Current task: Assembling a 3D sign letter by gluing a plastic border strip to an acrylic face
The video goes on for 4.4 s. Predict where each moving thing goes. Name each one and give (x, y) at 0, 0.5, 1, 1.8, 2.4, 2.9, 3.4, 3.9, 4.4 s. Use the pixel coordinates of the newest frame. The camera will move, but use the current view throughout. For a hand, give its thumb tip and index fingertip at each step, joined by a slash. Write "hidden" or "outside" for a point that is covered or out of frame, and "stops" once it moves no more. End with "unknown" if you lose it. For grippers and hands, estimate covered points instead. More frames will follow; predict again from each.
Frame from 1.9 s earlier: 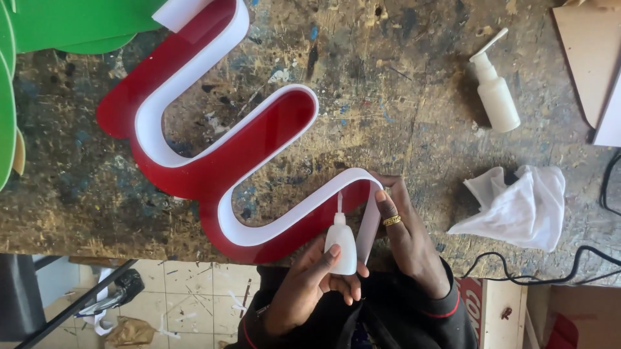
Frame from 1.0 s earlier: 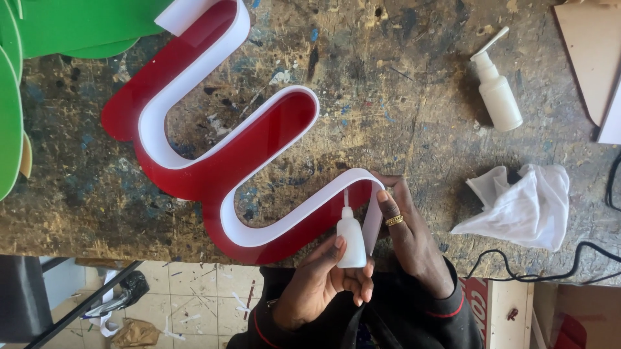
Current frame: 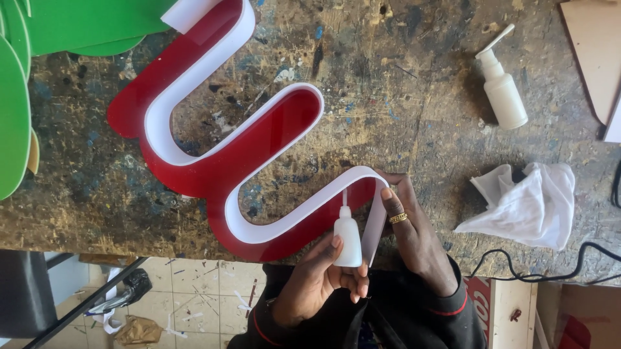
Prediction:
white squeeze glue bottle: (347, 239) (357, 231) (350, 235) (343, 238) (341, 258) (392, 68) stops
white spray bottle with long nozzle: (504, 96) (504, 96) (504, 96) (504, 96) (504, 96) (504, 96) (510, 100) (431, 197) (341, 241)
white plastic border strip: (269, 160) (269, 160) (268, 159) (269, 162) (266, 163) (265, 116) (274, 158) (273, 163) (264, 159)
left hand: (340, 238)/(363, 239) (353, 228)/(373, 238) (346, 228)/(361, 243) (341, 228)/(351, 247) (341, 267)/(354, 234) (389, 86)/(382, 58) (561, 100)/(489, 106) (476, 210)/(478, 150) (368, 238)/(339, 241)
right hand: (387, 190)/(372, 179) (388, 190)/(371, 177) (387, 187)/(371, 176) (388, 190)/(369, 175) (387, 190)/(373, 181) (388, 194)/(373, 176) (382, 214)/(369, 193) (398, 202)/(372, 205) (379, 189)/(368, 179)

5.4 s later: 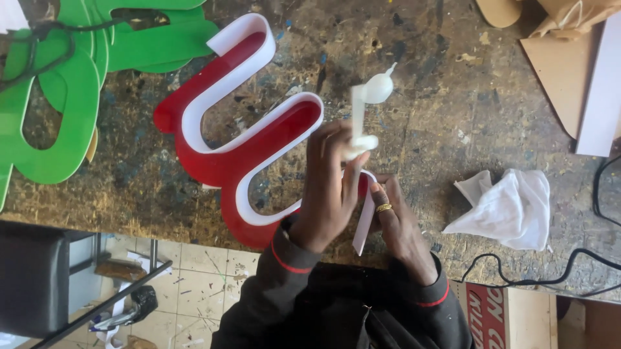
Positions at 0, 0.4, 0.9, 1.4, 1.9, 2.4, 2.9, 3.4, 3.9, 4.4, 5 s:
white spray bottle with long nozzle: (358, 145) (345, 117) (345, 127) (350, 119) stops
white plastic border strip: (277, 158) (286, 146) (288, 145) (284, 147) (286, 148) (288, 144) (290, 144) (287, 147) (283, 155) (283, 151) (288, 151)
left hand: (363, 151)/(356, 128) (353, 130)/(348, 103) (353, 141)/(338, 113) (354, 154)/(324, 131) (354, 168)/(359, 158) (347, 173)/(356, 156) (354, 173)/(344, 153) (360, 171)/(345, 159) (397, 241)/(373, 201) (371, 219)/(372, 204) (357, 225)/(367, 208)
right hand: (369, 184)/(362, 180) (381, 183)/(370, 176) (379, 181)/(365, 179) (377, 182)/(365, 182) (375, 187)/(366, 188) (373, 187)/(369, 188) (376, 186)/(367, 188) (373, 191)/(366, 192) (390, 201)/(376, 190) (387, 201)/(374, 190) (413, 180)/(414, 164)

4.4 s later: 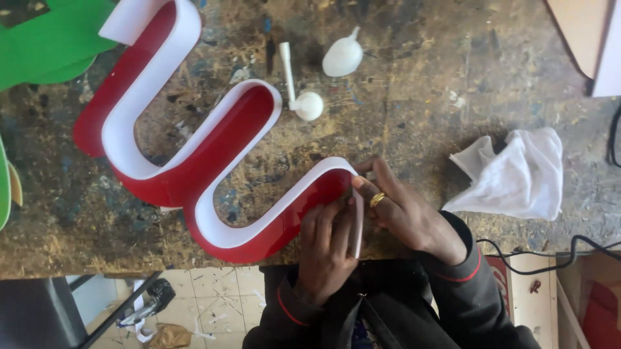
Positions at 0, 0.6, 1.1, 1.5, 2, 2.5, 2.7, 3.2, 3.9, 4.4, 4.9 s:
white plastic border strip: (238, 158) (244, 155) (235, 153) (234, 147) (235, 148) (236, 148) (236, 146) (236, 146) (238, 145) (236, 144) (230, 145)
left hand: (356, 220)/(354, 202) (342, 223)/(351, 202) (321, 229)/(327, 214) (314, 225)/(316, 224) (321, 220)/(324, 210) (315, 215)/(326, 209) (313, 215)/(325, 209) (323, 207)/(327, 206) (326, 198)/(327, 199) (323, 196)/(322, 200) (324, 198)/(318, 206)
right hand: (371, 196)/(355, 181) (398, 170)/(397, 147) (363, 184)/(342, 178) (340, 184)/(333, 152) (338, 181)/(335, 172) (340, 176)/(338, 173) stops

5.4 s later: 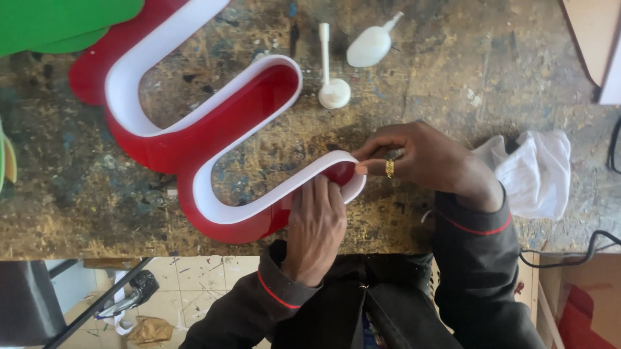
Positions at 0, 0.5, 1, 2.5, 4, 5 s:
white squeeze glue bottle: (371, 46) (382, 36) (410, 164) (358, 159) (424, 96) (424, 96)
white plastic border strip: (246, 136) (248, 135) (259, 138) (259, 136) (253, 140) (252, 135)
right hand: (359, 169)/(355, 160) (370, 52)/(389, 45) (384, 176)/(394, 149) (335, 168)/(340, 148) (358, 192)/(359, 196) (350, 188)/(347, 178)

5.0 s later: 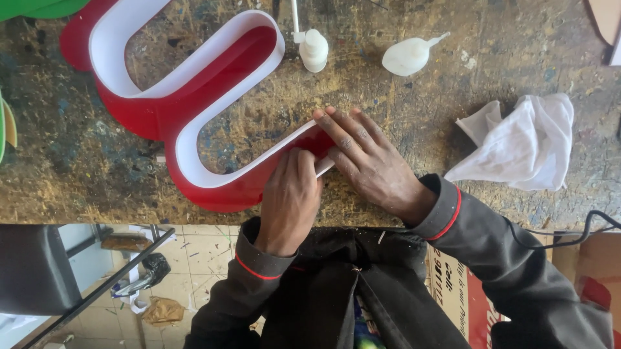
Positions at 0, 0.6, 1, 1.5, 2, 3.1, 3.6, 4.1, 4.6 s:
white squeeze glue bottle: (408, 56) (408, 56) (408, 56) (408, 56) (408, 56) (393, 89) (376, 111) (335, 126) (319, 131)
white plastic border strip: (229, 97) (225, 96) (224, 95) (230, 97) (241, 102) (240, 99) (249, 107) (258, 110) (259, 109)
left hand: (310, 167)/(313, 171) (297, 174)/(295, 171) (294, 179)/(288, 176) (283, 179)/(285, 185) (282, 175)/(283, 192) (274, 185)/(280, 196) (279, 184)/(284, 198) (286, 182)/(287, 194) (286, 184)/(288, 195)
right hand: (329, 153)/(328, 145) (332, 150)/(327, 145) (330, 150)/(331, 147) (331, 153)/(335, 151) (340, 162)/(336, 152) (351, 88)/(354, 103) (346, 119)/(354, 103) (305, 127)/(317, 118) (291, 133)/(303, 122)

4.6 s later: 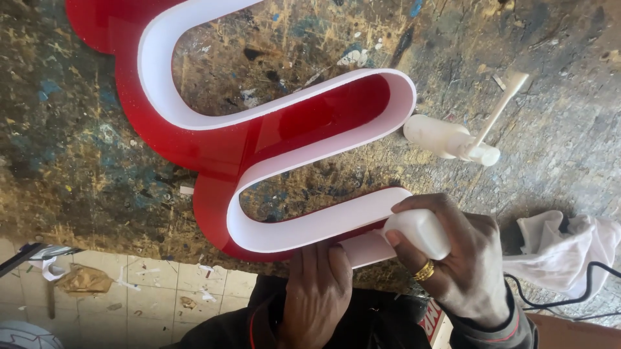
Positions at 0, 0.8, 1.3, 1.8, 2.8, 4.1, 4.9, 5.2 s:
white squeeze glue bottle: (417, 233) (385, 249) (458, 275) (537, 165) (528, 169) stops
white plastic border strip: (316, 151) (313, 150) (309, 147) (303, 142) (316, 153) (312, 151) (322, 162) (322, 158)
left hand: (333, 249)/(337, 265) (335, 251)/(338, 266) (329, 249)/(332, 251) (341, 241)/(331, 256) (334, 243)/(328, 243) (335, 244)/(331, 249) (340, 244)/(336, 258) (337, 244)/(335, 259)
right hand: (392, 233)/(400, 216) (363, 254)/(370, 225) (431, 265)/(434, 247) (523, 175)/(583, 168) (404, 238)/(408, 235) (431, 228)/(404, 228) (408, 231)/(418, 233) (410, 232)/(417, 232)

